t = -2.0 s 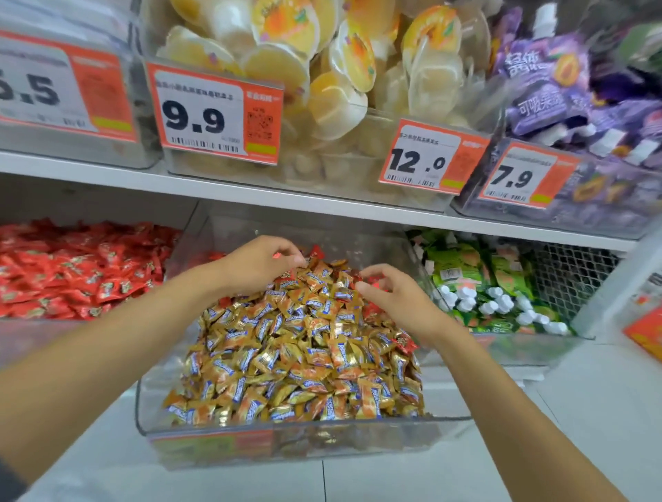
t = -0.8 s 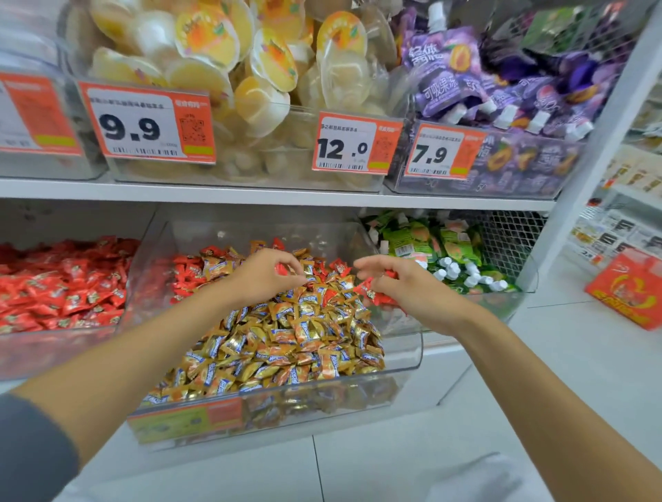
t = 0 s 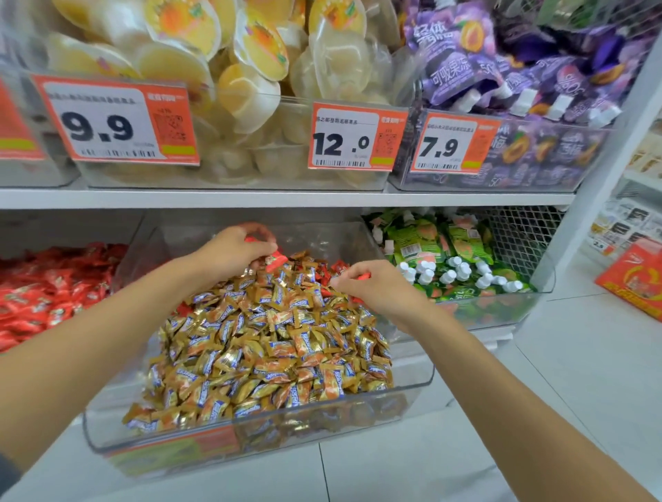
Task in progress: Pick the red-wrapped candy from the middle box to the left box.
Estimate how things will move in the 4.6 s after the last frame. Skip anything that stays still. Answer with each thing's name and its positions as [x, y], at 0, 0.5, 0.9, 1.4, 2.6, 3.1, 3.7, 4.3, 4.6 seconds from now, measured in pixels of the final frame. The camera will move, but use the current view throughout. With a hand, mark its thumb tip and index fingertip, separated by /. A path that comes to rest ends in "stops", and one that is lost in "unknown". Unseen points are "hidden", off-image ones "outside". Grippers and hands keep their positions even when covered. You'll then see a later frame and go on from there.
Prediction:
bunch of red-wrapped candies: [269, 257] [231, 239] [255, 258] [279, 278] [272, 272] [272, 261] [233, 275] outside hidden
bunch of red-wrapped candies: [361, 278] [306, 307] [329, 295] [341, 270] [354, 283] [345, 301] [321, 283] [57, 268] hidden
left hand: [277, 245]/[277, 248] [268, 240]/[254, 245] [245, 249]/[265, 258] [287, 286]/[296, 269] [285, 274]/[291, 271] [295, 273]/[272, 275] [252, 285]/[248, 287] outside outside
right hand: [331, 280]/[336, 292] [274, 323]/[265, 326] [305, 305]/[315, 301] [325, 270]/[320, 269] [341, 292]/[340, 292] [323, 313]/[320, 306] [302, 300]/[306, 303] [15, 294]/[28, 260] outside/[10, 237]

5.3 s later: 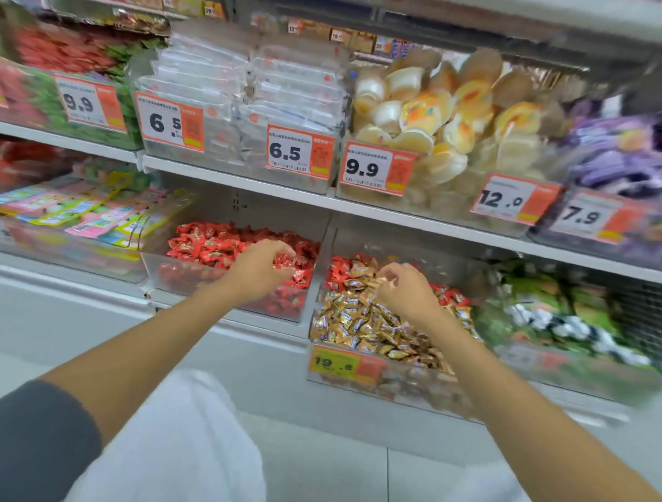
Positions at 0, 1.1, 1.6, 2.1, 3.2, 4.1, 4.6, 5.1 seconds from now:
bunch of red-wrapped candies: hidden hidden [442, 295] [421, 274] [385, 279] hidden hidden hidden
bunch of red-wrapped candies: hidden [499, 286] [500, 287] [470, 287] [443, 283] hidden hidden hidden
left hand: [293, 271]/[294, 256] [444, 288]/[445, 283] [448, 297]/[438, 291] [424, 280]/[427, 270] [393, 284]/[395, 273] [220, 242]/[209, 208] [182, 397]/[176, 390] [177, 458]/[169, 457]
right hand: [379, 288]/[377, 281] [495, 291]/[488, 275] [496, 292]/[493, 278] [472, 291]/[463, 283] [429, 288]/[428, 283] [248, 257]/[269, 216] [237, 386]/[231, 381] [220, 452]/[234, 420]

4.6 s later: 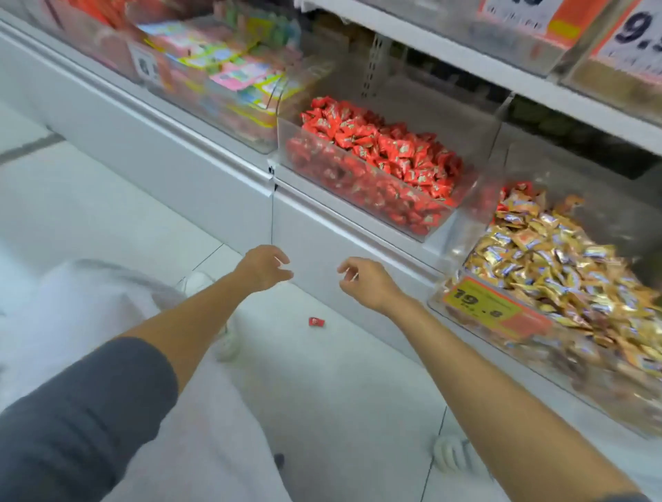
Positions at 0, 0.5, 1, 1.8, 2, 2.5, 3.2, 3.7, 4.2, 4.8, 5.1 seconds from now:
red-wrapped candy: [317, 322] [317, 322] [317, 322] [348, 391] [350, 356] [443, 105] hidden hidden hidden hidden hidden
bunch of red-wrapped candies: hidden hidden hidden hidden hidden hidden hidden [527, 196] [518, 192] outside [626, 262]
left hand: [293, 276]/[287, 268] [272, 321]/[265, 318] [269, 324]/[261, 321] [285, 358]/[279, 351] [295, 330]/[288, 323] [318, 225]/[317, 214] [499, 188]/[512, 167] [499, 190]/[512, 166] [502, 186]/[513, 167] [563, 259]/[569, 241] [550, 238]/[532, 231]
right hand: [344, 285]/[339, 277] [305, 330]/[318, 308] [321, 341]/[330, 330] [342, 396]/[344, 394] [349, 359]/[339, 355] [460, 135]/[492, 90] [583, 224]/[571, 204] [536, 241]/[551, 242] [495, 209]/[505, 210] [648, 238]/[629, 239] [562, 262]/[561, 266]

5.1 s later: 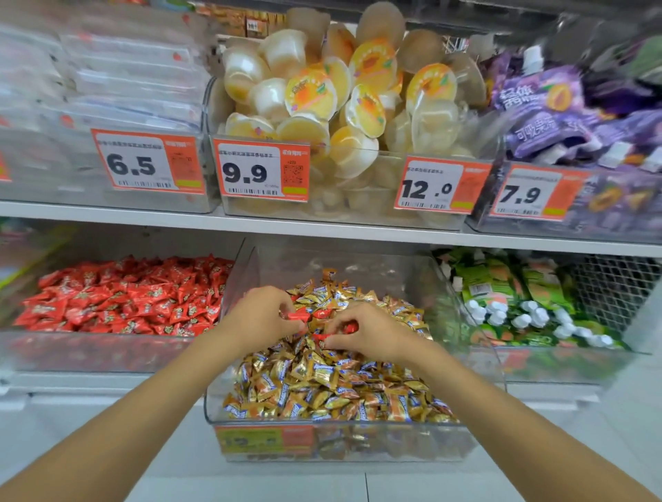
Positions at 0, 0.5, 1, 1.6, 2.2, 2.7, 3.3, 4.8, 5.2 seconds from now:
bunch of red-wrapped candies: [346, 328] [346, 301] [357, 299] [338, 302] [262, 295] [294, 286] [277, 306] [377, 285] [343, 282]
bunch of red-wrapped candies: [298, 315] [297, 314] [296, 315] [241, 266] [198, 280] [200, 281] [213, 282] [283, 303] [279, 288]
left hand: [305, 325]/[289, 325] [309, 325]/[300, 315] [302, 327]/[304, 314] [249, 255]/[251, 269] [221, 269]/[222, 288] [226, 273]/[224, 290] [242, 276]/[237, 290] [291, 311]/[287, 305] [284, 285]/[287, 291]
right hand: [321, 342]/[326, 343] [325, 299]/[322, 306] [337, 309]/[350, 311] [318, 311]/[332, 314] [247, 316]/[263, 289] [284, 298]/[288, 298] [268, 326]/[282, 316] [355, 298]/[361, 300] [325, 294]/[330, 293]

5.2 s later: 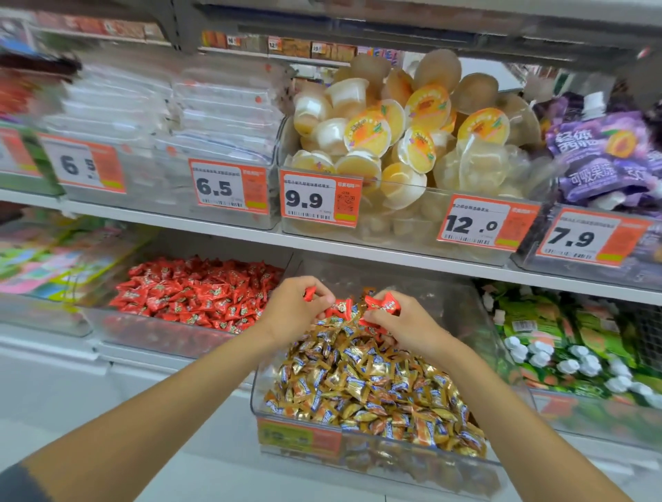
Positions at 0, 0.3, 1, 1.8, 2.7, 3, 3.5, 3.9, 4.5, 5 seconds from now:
bunch of red-wrapped candies: [382, 304] [322, 283] hidden hidden hidden hidden hidden hidden hidden hidden
bunch of red-wrapped candies: [323, 302] [208, 271] hidden hidden hidden hidden hidden hidden hidden hidden
bunch of red-wrapped candies: hidden hidden hidden [295, 309] [295, 309] [295, 309] [295, 309] [295, 309] [309, 305] [319, 309]
left hand: [327, 300]/[329, 306] [212, 270]/[213, 276] [192, 283]/[191, 273] [287, 303]/[282, 277] stops
right hand: [364, 313]/[368, 312] [299, 292]/[307, 290] [276, 279]/[272, 263] [341, 313]/[342, 317] [357, 294]/[347, 287] [357, 343]/[351, 344] [346, 306]/[350, 311] [344, 315]/[341, 323] [302, 308]/[304, 312] [303, 323]/[308, 317]

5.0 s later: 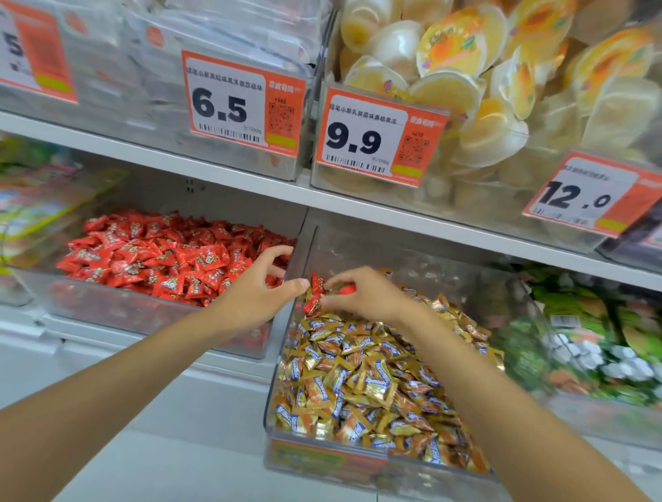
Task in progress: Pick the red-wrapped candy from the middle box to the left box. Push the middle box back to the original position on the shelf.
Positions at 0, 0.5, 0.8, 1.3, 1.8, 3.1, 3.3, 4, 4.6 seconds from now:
bunch of red-wrapped candies: [344, 290] [332, 274] [351, 272] [356, 307] hidden hidden hidden hidden hidden
left hand: [310, 279]/[300, 246] [308, 280]/[299, 248] [305, 275]/[296, 245] [244, 282]/[245, 279] [8, 332]/[16, 330] [315, 300]/[336, 273] [316, 296]/[335, 274] [345, 304]/[347, 281] [337, 276]/[344, 263]
right hand: [318, 304]/[321, 297] [320, 279]/[318, 272] [335, 277]/[342, 287] [333, 289]/[340, 292] [151, 257]/[202, 204] [397, 340]/[396, 298] [440, 343]/[441, 287] [416, 350]/[461, 324] [473, 313]/[469, 297]

